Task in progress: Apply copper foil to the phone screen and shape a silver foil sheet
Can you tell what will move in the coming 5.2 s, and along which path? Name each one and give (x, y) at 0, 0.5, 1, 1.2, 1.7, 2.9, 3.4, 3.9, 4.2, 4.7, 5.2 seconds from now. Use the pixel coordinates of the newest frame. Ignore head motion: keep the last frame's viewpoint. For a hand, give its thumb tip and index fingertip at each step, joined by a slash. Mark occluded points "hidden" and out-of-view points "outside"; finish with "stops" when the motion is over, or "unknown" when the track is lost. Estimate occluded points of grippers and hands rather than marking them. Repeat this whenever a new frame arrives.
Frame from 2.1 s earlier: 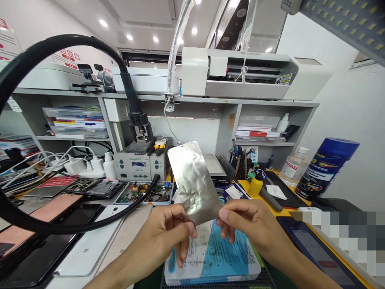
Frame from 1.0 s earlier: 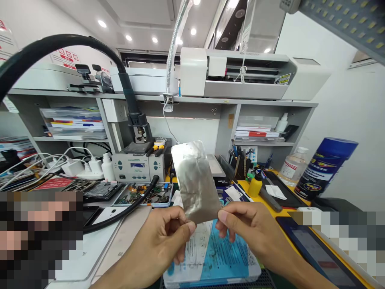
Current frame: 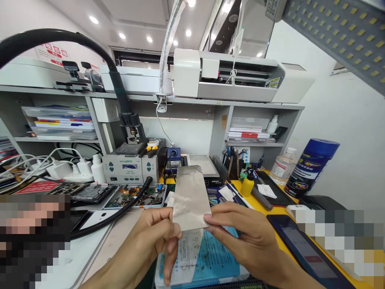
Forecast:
silver foil sheet with copper back: (191, 198) (184, 202) (175, 194) (174, 194) (175, 196) (177, 195) (173, 195) (180, 215) (169, 188) (181, 194) (189, 194)
left hand: (183, 224)/(178, 238) (197, 233)/(186, 258) (195, 231)/(181, 273) (199, 232)/(195, 263) (197, 235)/(200, 253) (197, 232)/(198, 261) (194, 237)/(202, 254) (194, 239)/(207, 236) (189, 231)/(189, 254) (198, 233)/(210, 239) (199, 236)/(208, 238)
right hand: (210, 228)/(204, 223) (204, 241)/(196, 235) (202, 241)/(198, 235) (200, 238)/(204, 240) (203, 234)/(207, 238) (196, 235)/(200, 248) (206, 231)/(205, 245) (208, 232)/(204, 242) (209, 224)/(202, 222) (203, 223)/(198, 232) (202, 225)/(201, 238)

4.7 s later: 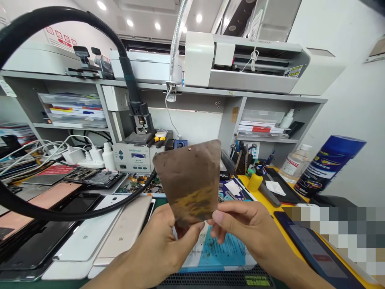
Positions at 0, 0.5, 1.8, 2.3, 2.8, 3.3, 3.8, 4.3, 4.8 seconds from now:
silver foil sheet with copper back: (190, 184) (199, 184) (204, 178) (198, 181) (200, 230) (209, 241) (211, 244) stops
left hand: (207, 222)/(219, 229) (208, 225)/(217, 228) (193, 206)/(197, 243) (198, 219)/(198, 236) (196, 207)/(188, 229) (209, 222)/(204, 230) (209, 222)/(205, 240) (207, 220)/(204, 244) (204, 210)/(208, 225)
right hand: (212, 214)/(207, 222) (211, 215)/(210, 227) (223, 206)/(221, 211) (217, 212)/(216, 221) (207, 223)/(206, 218) (208, 224)/(211, 223) (209, 224)/(210, 231) (214, 206)/(238, 229) (214, 209)/(214, 230)

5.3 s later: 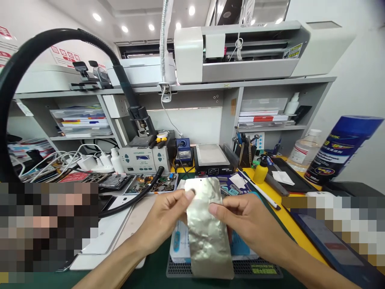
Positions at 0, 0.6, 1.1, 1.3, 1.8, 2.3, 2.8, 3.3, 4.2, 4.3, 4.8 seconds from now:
silver foil sheet with copper back: (208, 226) (218, 204) (214, 202) (216, 200) (214, 202) (214, 200) (211, 204) stops
right hand: (210, 205)/(233, 230) (223, 186)/(233, 214) (224, 185)/(233, 216) (223, 186)/(231, 218) (225, 187)/(235, 218) (211, 209)/(207, 203) (210, 207)/(210, 215) (210, 210)/(209, 215) (208, 216)/(205, 212) (208, 217)/(205, 212) (207, 222)/(205, 212)

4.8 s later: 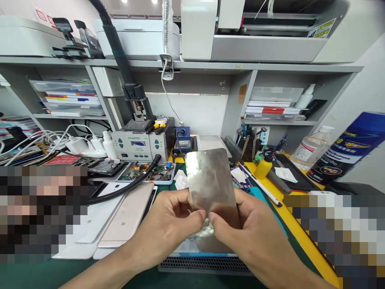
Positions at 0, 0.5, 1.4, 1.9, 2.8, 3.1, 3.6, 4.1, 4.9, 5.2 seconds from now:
silver foil sheet with copper back: (214, 201) (210, 211) (209, 209) (208, 210) (208, 206) (208, 206) (207, 207) (207, 206) (207, 204) (209, 202)
left hand: (209, 213)/(209, 221) (206, 230)/(216, 230) (205, 223)/(215, 226) (202, 227)/(208, 233) (203, 221)/(206, 225) (203, 223)/(207, 224) (201, 223)/(203, 226) (202, 225)/(211, 223) (205, 220)/(206, 229) (205, 215)/(205, 226)
right hand: (209, 219)/(206, 206) (207, 227)/(197, 210) (205, 228)/(200, 213) (203, 226)/(197, 213) (205, 224)/(195, 210) (205, 221)/(195, 213) (205, 221)/(196, 214) (205, 224)/(194, 214) (204, 215)/(204, 217) (208, 214)/(208, 216)

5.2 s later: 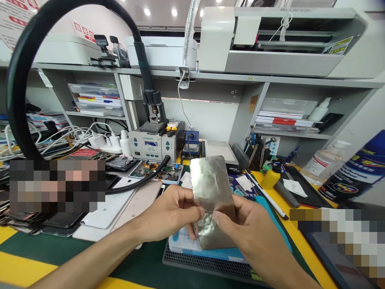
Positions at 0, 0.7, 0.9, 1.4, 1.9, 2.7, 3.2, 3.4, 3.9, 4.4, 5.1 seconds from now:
silver foil sheet with copper back: (214, 203) (214, 203) (215, 198) (221, 193) (218, 195) (223, 188) (223, 188) (233, 190) (227, 235) (238, 205) (220, 195)
left hand: (210, 215)/(209, 225) (209, 220)/(212, 225) (209, 214)/(208, 211) (211, 207)/(214, 211) (210, 208)/(206, 211) (209, 200)/(212, 208) (211, 196)/(205, 208) (210, 203)/(207, 210) (202, 218)/(217, 213) (214, 214)/(208, 212) (205, 190)/(195, 200)
right hand: (213, 214)/(212, 216) (212, 211)/(212, 215) (217, 205)/(209, 207) (220, 194)/(215, 209) (214, 202)/(207, 212) (219, 198)/(215, 207) (218, 197)/(217, 212) (219, 205)/(212, 198) (232, 234)/(221, 228) (212, 216)/(205, 210) (198, 216)/(194, 215)

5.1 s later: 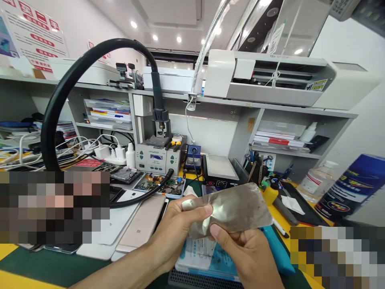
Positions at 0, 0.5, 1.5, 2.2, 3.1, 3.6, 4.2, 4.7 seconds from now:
silver foil sheet with copper back: (227, 211) (228, 211) (227, 210) (227, 207) (223, 215) (217, 209) (219, 208) (225, 211)
left hand: (214, 206)/(204, 216) (209, 200)/(205, 218) (218, 217)/(208, 225) (221, 217)/(220, 243) (224, 222)/(219, 229) (220, 220)/(218, 232) (219, 220)/(214, 234) (225, 220)/(223, 236)
right hand: (208, 231)/(203, 231) (214, 227)/(203, 221) (228, 217)/(218, 208) (227, 210)/(224, 233) (220, 225)/(213, 218) (222, 211)/(226, 228) (228, 209)/(223, 217) (236, 204)/(253, 234)

